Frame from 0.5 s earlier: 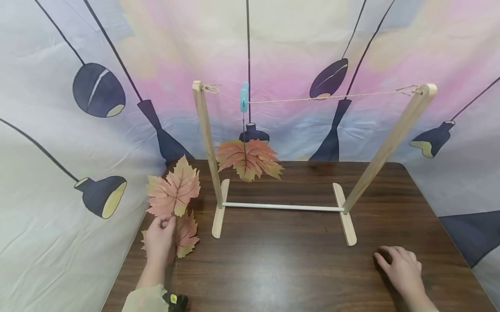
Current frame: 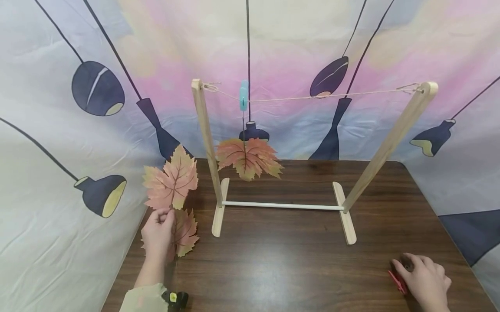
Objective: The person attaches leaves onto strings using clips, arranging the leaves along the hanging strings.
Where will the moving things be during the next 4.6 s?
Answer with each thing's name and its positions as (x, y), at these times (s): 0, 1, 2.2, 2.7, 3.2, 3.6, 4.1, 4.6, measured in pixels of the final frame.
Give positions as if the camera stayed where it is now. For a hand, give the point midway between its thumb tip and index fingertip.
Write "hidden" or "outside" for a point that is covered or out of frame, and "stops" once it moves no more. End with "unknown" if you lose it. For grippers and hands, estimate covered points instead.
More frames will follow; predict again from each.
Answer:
orange maple leaf: (172, 181) (174, 180) (175, 180) (175, 177) (174, 163) (176, 159) (171, 166) (190, 179)
gray clothespin: hidden (394, 260) (381, 251) (380, 249) (380, 245) (376, 244) (374, 245) (371, 243)
left hand: (164, 211) (164, 211) (165, 211) (163, 210) (163, 200) (168, 199) (168, 203) (166, 210)
right hand: (394, 259) (384, 256) (373, 252) (376, 251) (376, 246) (372, 243) (369, 244) (367, 243)

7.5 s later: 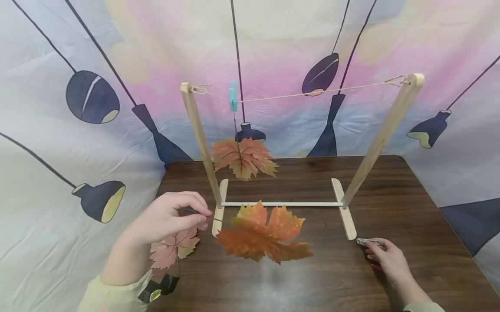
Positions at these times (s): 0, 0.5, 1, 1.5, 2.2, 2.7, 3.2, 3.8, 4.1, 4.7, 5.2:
orange maple leaf: (263, 233) (270, 244) (252, 231) (249, 220) (261, 213) (266, 208) (271, 199) (266, 202) (273, 202) (296, 202) (295, 184)
gray clothespin: (369, 243) (368, 242) (367, 238) (360, 227) (348, 215) (344, 204) (328, 187) (325, 174) (325, 164) (321, 124) (313, 106)
left hand: (200, 218) (211, 217) (227, 205) (244, 193) (253, 185) (258, 179) (265, 168) (275, 169) (280, 170) (292, 164) (290, 149)
right hand: (362, 241) (363, 241) (362, 237) (354, 226) (343, 216) (341, 201) (323, 181) (319, 167) (317, 158) (312, 115) (303, 98)

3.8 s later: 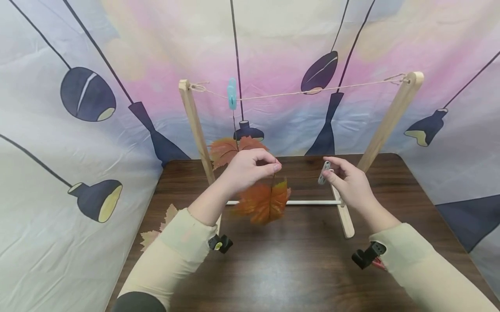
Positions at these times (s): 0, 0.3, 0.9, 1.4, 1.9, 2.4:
orange maple leaf: (265, 201) (272, 201) (295, 200) (294, 182) (291, 171) (296, 165)
gray clothespin: (324, 172) (324, 163) (320, 123) (313, 104) (302, 88) (297, 77)
left hand: (274, 168) (279, 169) (291, 163) (290, 148) (285, 132) (285, 120)
right hand: (318, 166) (316, 156) (312, 113) (303, 96) (292, 77) (286, 66)

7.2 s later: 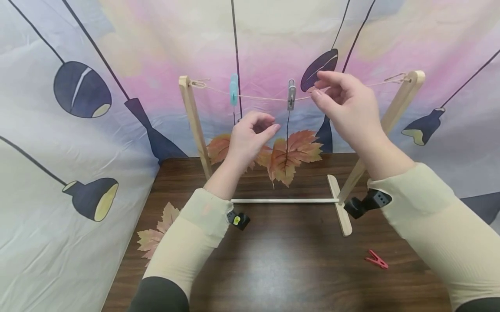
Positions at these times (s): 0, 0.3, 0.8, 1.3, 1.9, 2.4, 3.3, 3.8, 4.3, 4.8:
left hand: (270, 123) (263, 128) (238, 149) (220, 165) (203, 175) (192, 187) (180, 206) (169, 219) (165, 231) (168, 239)
right hand: (309, 82) (316, 105) (328, 131) (340, 152) (354, 166) (355, 184) (357, 205) (354, 215) (355, 225) (357, 228)

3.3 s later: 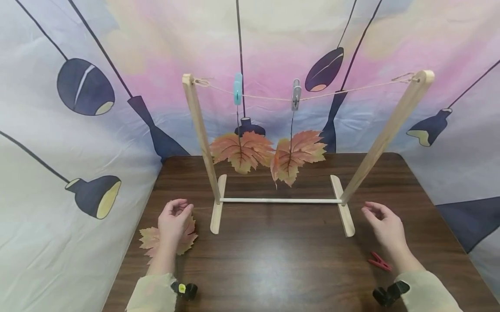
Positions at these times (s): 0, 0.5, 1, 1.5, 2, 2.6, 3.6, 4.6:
orange maple leaf: (168, 232) (168, 232) (168, 232) (168, 232) (168, 232) (175, 227) stops
left hand: (182, 204) (171, 218) (167, 229) (169, 238) (173, 248) (179, 244) (188, 245) (187, 245)
right hand: (361, 206) (357, 216) (359, 227) (360, 230) (367, 237) (370, 244) (369, 262) (370, 263)

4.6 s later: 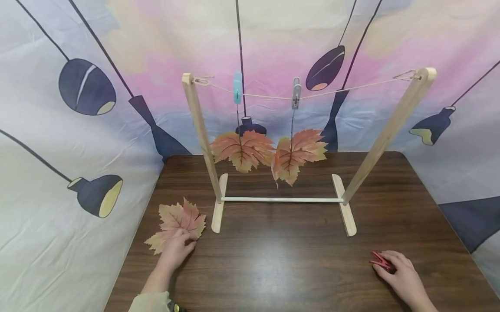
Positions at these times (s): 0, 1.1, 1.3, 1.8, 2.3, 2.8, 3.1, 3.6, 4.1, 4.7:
orange maple leaf: (178, 225) (184, 242) (189, 241) (197, 239) (202, 235) (213, 230) (221, 229) (239, 226) (251, 226) (260, 227)
red clothespin: (381, 261) (382, 262) (382, 261) (382, 261) (384, 258) (384, 255) (382, 251) (374, 243) (368, 234) (367, 225)
left hand: (188, 244) (188, 226) (187, 222) (187, 218) (187, 215) (193, 215) (200, 214) (220, 213) (232, 211) (242, 212)
right hand: (372, 262) (374, 264) (373, 264) (375, 264) (377, 259) (378, 255) (376, 252) (367, 244) (361, 236) (360, 228)

